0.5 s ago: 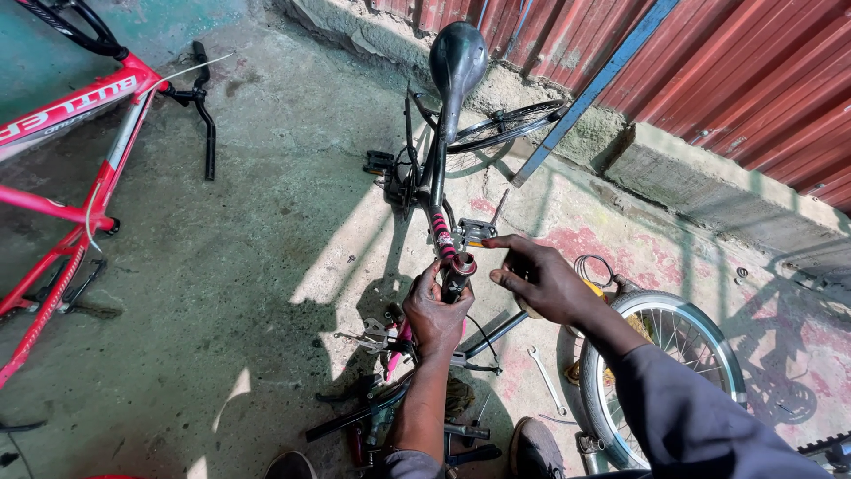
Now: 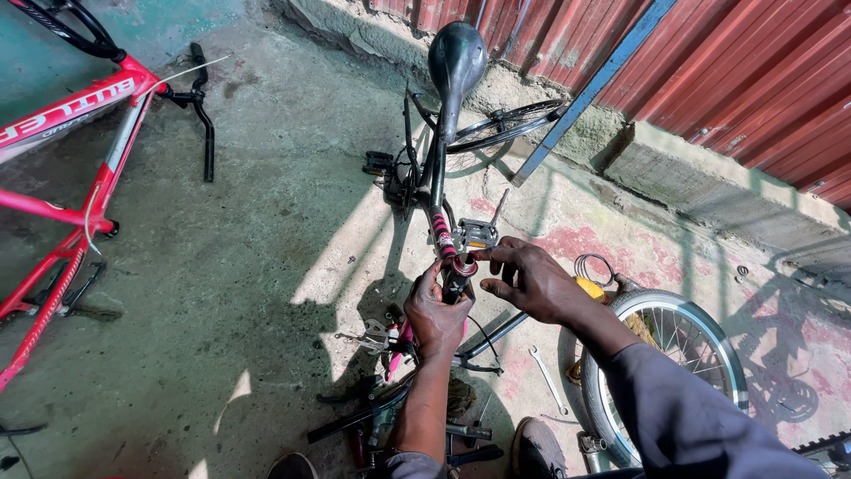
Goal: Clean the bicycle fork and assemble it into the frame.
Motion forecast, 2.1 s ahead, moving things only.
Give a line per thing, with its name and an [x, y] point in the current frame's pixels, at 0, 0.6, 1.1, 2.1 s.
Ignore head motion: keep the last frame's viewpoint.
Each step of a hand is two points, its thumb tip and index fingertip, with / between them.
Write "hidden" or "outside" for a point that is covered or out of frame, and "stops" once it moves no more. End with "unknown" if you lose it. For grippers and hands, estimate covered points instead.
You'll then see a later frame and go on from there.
right hand: [479, 284]/[483, 273] [459, 286]/[469, 263] [449, 214]/[464, 254] [480, 276]/[478, 252]

